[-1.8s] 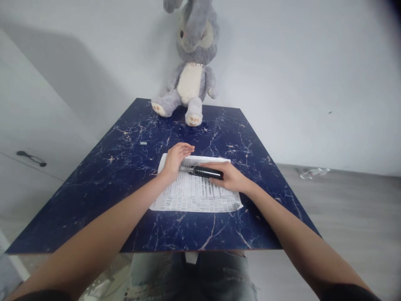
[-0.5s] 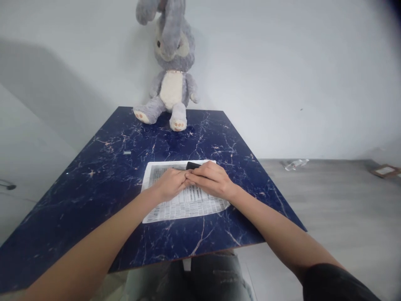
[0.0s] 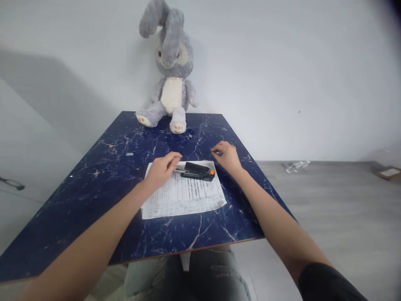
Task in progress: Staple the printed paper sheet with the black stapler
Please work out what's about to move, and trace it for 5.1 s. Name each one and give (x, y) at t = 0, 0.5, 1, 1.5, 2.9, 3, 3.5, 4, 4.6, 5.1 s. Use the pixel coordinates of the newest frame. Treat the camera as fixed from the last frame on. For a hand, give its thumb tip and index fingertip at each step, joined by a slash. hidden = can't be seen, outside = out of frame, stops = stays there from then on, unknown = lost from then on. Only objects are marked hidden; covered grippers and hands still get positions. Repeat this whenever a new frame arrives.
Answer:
strip of silver staples: (130, 154) (130, 154) (130, 154) (130, 154) (130, 154) (130, 154) (130, 154) (141, 152) (155, 150) (179, 168)
strip of silver staples: (214, 151) (216, 150) (223, 152) stops
left hand: (177, 160)/(181, 157) (151, 151)/(155, 152) (171, 167)/(177, 167) (180, 173)/(182, 169) (173, 178)/(176, 174) (173, 178)/(176, 175) (174, 175)/(172, 177) (132, 156)/(130, 147) (155, 154)/(157, 148) (178, 170)/(178, 168)
right hand: (213, 154)/(210, 154) (216, 152)/(213, 151) (206, 178)/(199, 171) (203, 179)/(199, 173) (201, 180)/(196, 173) stops

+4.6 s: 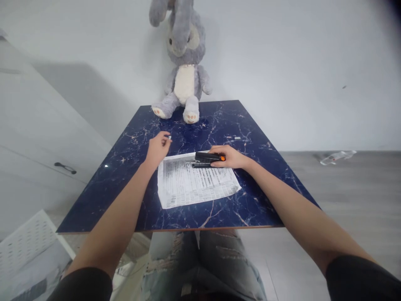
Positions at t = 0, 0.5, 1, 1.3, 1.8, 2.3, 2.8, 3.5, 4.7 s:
black stapler: (208, 159) (208, 159) (209, 158) (208, 159) (209, 158) (208, 159) (208, 158) (244, 153) (185, 157)
printed paper sheet: (197, 181) (197, 181) (197, 181) (197, 181) (197, 181) (197, 181) (197, 181) (231, 171) (178, 181)
strip of silver staples: (169, 138) (190, 153) (192, 154) (193, 156) hidden hidden hidden hidden hidden
left hand: (169, 142)/(171, 137) (190, 155)/(190, 154) (191, 157)/(192, 157) (191, 161)/(193, 161) (193, 164)/(192, 163) (193, 164)/(194, 164) (193, 161)/(196, 156) (181, 145)/(180, 147) unknown
right hand: (212, 166)/(207, 159) (212, 166)/(207, 159) (212, 166)/(206, 158) (212, 166)/(205, 157) (212, 166)/(206, 158) (212, 166)/(207, 159) (210, 164)/(205, 158) (245, 158)/(241, 153) (191, 163)/(184, 157)

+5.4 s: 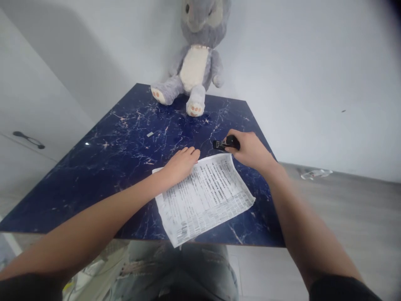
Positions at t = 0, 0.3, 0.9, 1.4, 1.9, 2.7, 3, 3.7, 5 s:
black stapler: (228, 143) (234, 140) (242, 159) (248, 177) (240, 179) (257, 163) (228, 160) (206, 164) (215, 143)
printed paper sheet: (202, 195) (199, 190) (183, 181) (181, 183) (180, 184) (185, 183) (192, 184) (197, 185) (197, 185)
left hand: (195, 160)/(196, 163) (195, 157)/(196, 159) (188, 151)/(188, 154) (188, 151)/(187, 153) (189, 152)/(188, 153) (197, 161)/(199, 156) (197, 157)/(204, 159) (191, 136)/(198, 146) (180, 137)/(182, 134)
right hand: (227, 148)/(228, 145) (233, 145)/(231, 140) (239, 163)/(238, 162) (235, 183)/(233, 179) (212, 152)/(220, 163) (250, 165)/(249, 161) (227, 164)/(226, 159) (218, 137)/(211, 156) (211, 150)/(202, 141)

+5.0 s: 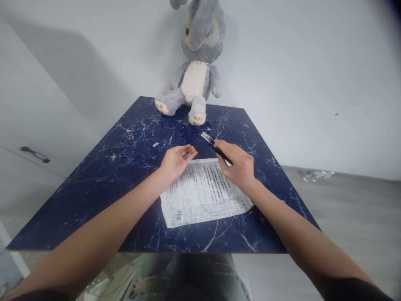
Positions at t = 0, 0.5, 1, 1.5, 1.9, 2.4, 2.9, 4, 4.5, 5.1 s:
black stapler: (219, 150) (217, 171) (217, 171) (217, 171) (217, 171) (217, 171) (217, 171) (214, 170) (214, 170) (205, 167)
strip of silver staples: (155, 145) (155, 145) (155, 145) (161, 143) (165, 142) (170, 140) (191, 143) (197, 163) hidden hidden
left hand: (186, 146)/(188, 144) (207, 155)/(206, 148) (208, 158)/(207, 153) (160, 146)/(161, 141) (161, 147)/(164, 146) (169, 149)/(172, 148) (192, 148)/(195, 143) (198, 168)/(198, 166) (190, 168)/(196, 167) (199, 171)/(202, 157)
right hand: (217, 158)/(209, 150) (207, 167)/(205, 154) (216, 159)/(207, 155) (240, 150)/(237, 146) (236, 147)/(233, 145) (235, 147)/(232, 146) (222, 152)/(218, 152) (210, 170)/(207, 166) (210, 169)/(207, 166) (205, 179)/(200, 171)

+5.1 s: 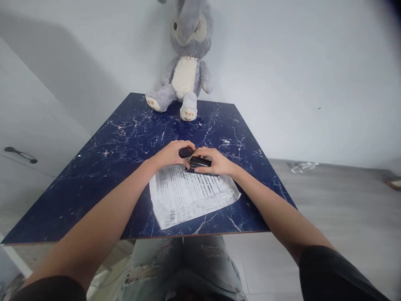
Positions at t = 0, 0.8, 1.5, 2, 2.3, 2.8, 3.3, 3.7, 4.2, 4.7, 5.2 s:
black stapler: (197, 161) (231, 150) (163, 150) (201, 159) (232, 142) (231, 154) (222, 155) (225, 155) (225, 155) (231, 150) (231, 151)
printed paper sheet: (193, 192) (225, 166) (154, 172) (194, 179) (195, 177) (188, 173) stops
left hand: (190, 164)/(193, 151) (154, 122)/(158, 129) (92, 115)/(97, 135) (185, 154)/(188, 153) (181, 153)/(187, 154) (182, 147)/(183, 151) (185, 149)/(186, 153) (185, 150)/(186, 153) (184, 150)/(185, 154) (184, 149)/(184, 153) (182, 149)/(182, 154)
right hand: (195, 170)/(191, 164) (231, 154)/(220, 151) (162, 156)/(153, 146) (201, 161)/(202, 158) (232, 144)/(231, 142) (228, 158)/(227, 157) (217, 141)/(216, 149) (221, 138)/(216, 131) (226, 139)/(220, 136) (228, 154)/(230, 153) (225, 153)/(227, 153)

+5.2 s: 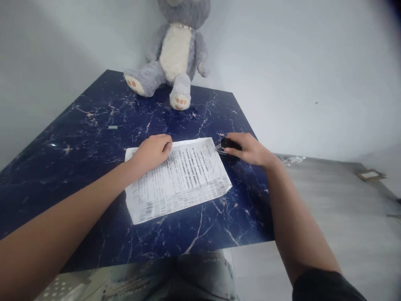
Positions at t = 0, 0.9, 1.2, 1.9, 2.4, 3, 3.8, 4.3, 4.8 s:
black stapler: (231, 148) (228, 154) (229, 159) (222, 158) (229, 150) (238, 139) (202, 160) (211, 161) (215, 165)
printed paper sheet: (177, 178) (172, 179) (171, 179) (170, 178) (170, 178) (179, 182) (201, 175) (213, 180) (213, 180)
left hand: (170, 145)/(170, 150) (169, 147)/(171, 150) (168, 148)/(170, 150) (169, 148)/(170, 150) (169, 148)/(170, 150) (173, 150)/(171, 147) (161, 136)/(164, 141) (177, 152)/(181, 149) (177, 153)/(185, 152)
right hand: (222, 151)/(225, 150) (223, 159)/(223, 157) (225, 165)/(222, 163) (216, 148)/(217, 154) (212, 151)/(213, 153) (232, 141)/(239, 141) (204, 168)/(202, 162) (224, 177)/(214, 167) (231, 180)/(224, 171)

